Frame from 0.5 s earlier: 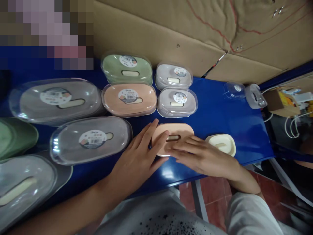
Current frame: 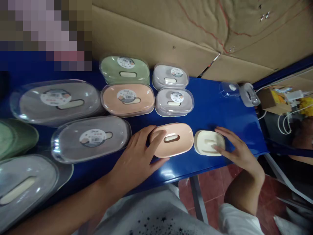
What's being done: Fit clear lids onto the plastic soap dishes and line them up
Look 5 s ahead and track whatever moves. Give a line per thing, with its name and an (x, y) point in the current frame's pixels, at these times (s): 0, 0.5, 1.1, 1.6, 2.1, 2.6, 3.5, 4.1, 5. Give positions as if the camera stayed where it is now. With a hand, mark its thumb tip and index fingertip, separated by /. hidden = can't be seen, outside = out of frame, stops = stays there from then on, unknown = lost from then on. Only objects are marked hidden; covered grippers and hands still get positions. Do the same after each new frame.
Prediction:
cream soap dish base: (209, 142) (209, 130) (209, 130) (209, 130) (209, 130) (209, 130) (209, 130) (209, 130) (182, 143)
peach slotted soap dish: (172, 139) (170, 137) (170, 140) (171, 138) (174, 138) (172, 138) (194, 128) (204, 86) (204, 86)
clear lid with sticker: (229, 89) (229, 89) (229, 91) (215, 103) (176, 135) (173, 136) (197, 126) (205, 83) (205, 83)
left hand: (165, 154)/(165, 132) (166, 152)/(165, 132) (164, 152)/(167, 136) (162, 150)/(167, 134) (167, 153)/(166, 126) (166, 153)/(165, 125) (169, 158)/(166, 127) (164, 151)/(170, 136) (167, 161)/(176, 155)
right hand: (215, 149)/(214, 131) (183, 150)/(177, 130) (223, 100)/(231, 86) (211, 113)/(218, 97) (185, 156)/(180, 124) (177, 156)/(170, 127) (199, 145)/(200, 113) (212, 102)/(215, 93) (246, 100)/(262, 94)

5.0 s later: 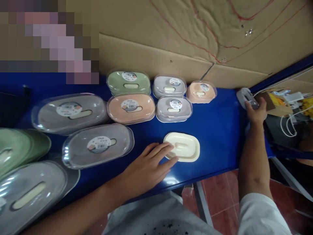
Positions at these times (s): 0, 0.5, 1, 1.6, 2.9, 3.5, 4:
cream soap dish base: (182, 147) (181, 146) (181, 147) (179, 147) (173, 128) hidden hidden
grey slotted soap dish: (246, 99) (230, 106) (230, 106) (206, 132) (180, 144) (179, 139) (181, 141)
clear lid with sticker: (249, 98) (244, 97) (240, 96) (231, 98) stops
left hand: (167, 166)/(176, 160) (165, 166)/(176, 159) (165, 166)/(175, 160) (165, 158)/(172, 148) (167, 158)/(173, 145) (165, 154)/(167, 141) (167, 157)/(167, 144)
right hand: (244, 102)/(259, 96) (255, 99)/(255, 96) (247, 105)/(246, 97) (208, 149)/(202, 137) (185, 136)/(176, 126) (186, 152)/(178, 124) (191, 150)/(182, 123)

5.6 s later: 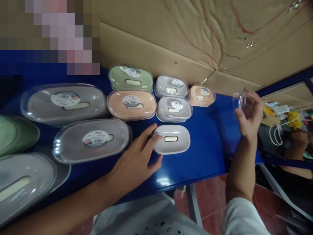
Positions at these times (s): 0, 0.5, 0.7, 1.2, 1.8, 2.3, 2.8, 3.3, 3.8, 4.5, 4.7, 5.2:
grey slotted soap dish: (171, 140) (171, 142) (171, 142) (172, 144) (178, 137) (209, 114) (202, 115) stops
clear lid with sticker: (241, 102) (171, 139) (171, 140) (172, 141) (179, 135) (211, 112) (204, 112) stops
grey lidded soap dish: (92, 140) (92, 140) (92, 140) (92, 140) (92, 140) (92, 140) (92, 140) (110, 143) (231, 132) (232, 101) stops
grey lidded soap dish: (25, 185) (25, 185) (25, 185) (25, 185) (25, 185) (25, 185) (25, 185) (41, 199) (62, 171) (169, 167) (210, 148) (223, 115)
green lidded soap dish: (16, 134) (16, 134) (16, 134) (16, 134) (16, 134) (16, 134) (16, 134) (16, 134) (16, 134) (16, 134) (45, 147) (95, 167)
left hand: (159, 152)/(162, 137) (166, 154)/(163, 129) (167, 155)/(164, 130) (166, 158)/(166, 131) (160, 153)/(165, 133) (159, 153)/(167, 139) (87, 176)/(87, 165) (54, 210)/(43, 202) (74, 185)/(60, 177) (136, 175)/(151, 166) unknown
right hand: (231, 112)/(241, 96) (176, 157)/(169, 138) (176, 160)/(168, 141) (176, 160)/(169, 141) (182, 152)/(178, 128) (211, 125)/(211, 109) (199, 129)/(204, 114) (126, 165)/(109, 150) (230, 143)/(233, 133) (176, 184)/(170, 168) (215, 160)/(217, 146) (223, 124)/(229, 112)

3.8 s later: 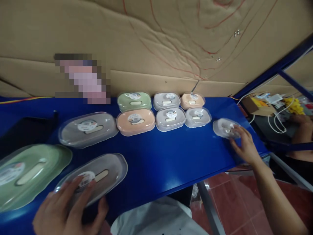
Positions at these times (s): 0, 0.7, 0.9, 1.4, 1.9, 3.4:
grey lidded soap dish: (226, 129) (216, 103) stops
grey lidded soap dish: (93, 180) (174, 167) (210, 146) (216, 115) (219, 116) (219, 116)
green lidded soap dish: (27, 175) (27, 175) (60, 176) (114, 177) (173, 160) (123, 165)
grey lidded soap dish: (89, 129) (89, 129) (89, 129) (89, 129) (89, 129) (68, 140)
left hand: (100, 194)/(94, 182) (148, 179)/(159, 166) unknown
right hand: (229, 139)/(230, 129) (184, 183)/(176, 168) (218, 157)/(215, 143) (219, 123)/(221, 111) (184, 174)/(175, 158) (134, 187)/(124, 165)

